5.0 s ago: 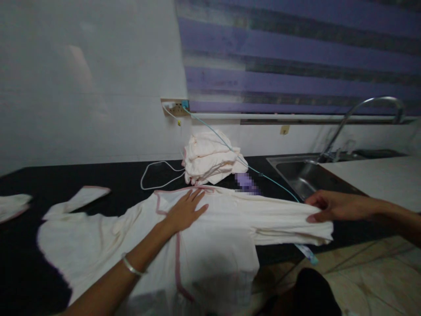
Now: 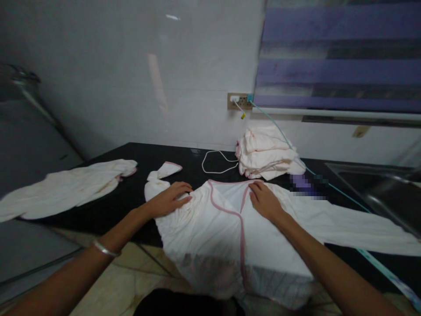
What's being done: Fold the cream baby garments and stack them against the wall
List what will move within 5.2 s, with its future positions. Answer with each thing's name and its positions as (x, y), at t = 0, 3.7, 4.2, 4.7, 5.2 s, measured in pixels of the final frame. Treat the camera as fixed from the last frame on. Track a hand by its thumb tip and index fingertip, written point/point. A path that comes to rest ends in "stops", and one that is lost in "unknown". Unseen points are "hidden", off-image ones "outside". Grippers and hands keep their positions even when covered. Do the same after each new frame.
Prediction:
cream baby garment with pink trim: (237, 235) (239, 230) (240, 226) (237, 226) (236, 227)
left hand: (191, 197)/(195, 193) (265, 178)/(264, 172) (216, 196)/(211, 191) (202, 211)/(207, 191) (198, 209)/(200, 189)
right hand: (251, 194)/(247, 186) (256, 194)/(256, 186) (257, 206)/(258, 181) (266, 190)/(262, 189) (271, 192)/(267, 186)

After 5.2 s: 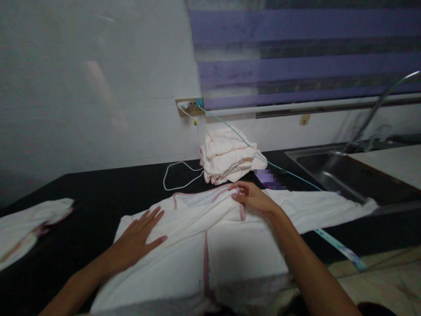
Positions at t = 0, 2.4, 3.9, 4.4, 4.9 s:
cream baby garment with pink trim: (205, 246) (211, 236) (207, 248) (204, 254) (205, 256)
left hand: (163, 237)/(163, 212) (243, 222)/(246, 206) (156, 194)/(155, 181) (138, 224)/(135, 210) (181, 231)/(183, 213)
right hand: (232, 200)/(229, 192) (333, 143)/(342, 148) (233, 225)/(233, 223) (238, 232)/(232, 220) (239, 248)/(236, 238)

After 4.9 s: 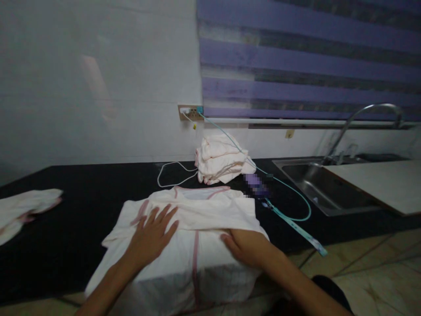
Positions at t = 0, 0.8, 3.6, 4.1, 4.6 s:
right hand: (226, 236)/(223, 230) (237, 210)/(239, 198) unknown

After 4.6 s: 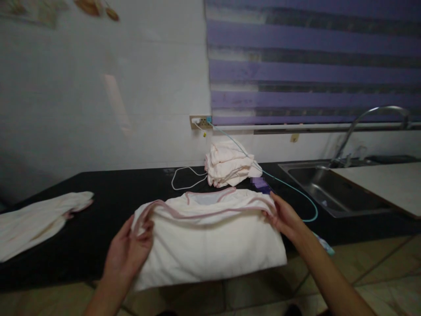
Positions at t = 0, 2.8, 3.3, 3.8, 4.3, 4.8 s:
cream baby garment with pink trim: (209, 241) (225, 225) (227, 223) (222, 232) stops
left hand: (134, 220)/(144, 210) (218, 208)/(217, 202) (226, 221)/(219, 208) (224, 237)/(218, 215) (226, 209)/(220, 208) (234, 205)/(234, 197)

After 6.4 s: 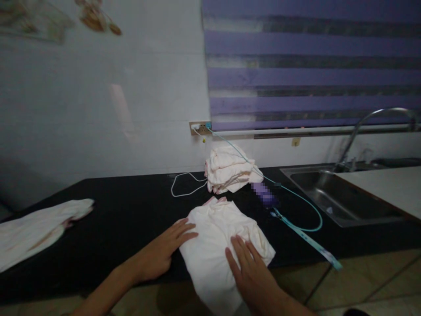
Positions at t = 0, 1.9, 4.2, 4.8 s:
cream baby garment with pink trim: (222, 248) (222, 250) (227, 157) (227, 164)
left hand: (162, 258)/(197, 235) (204, 221)/(211, 221) (223, 145)/(220, 141) unknown
right hand: (234, 269)/(226, 252) (243, 221)/(241, 216) (235, 145)/(234, 136) (228, 153)/(226, 155)

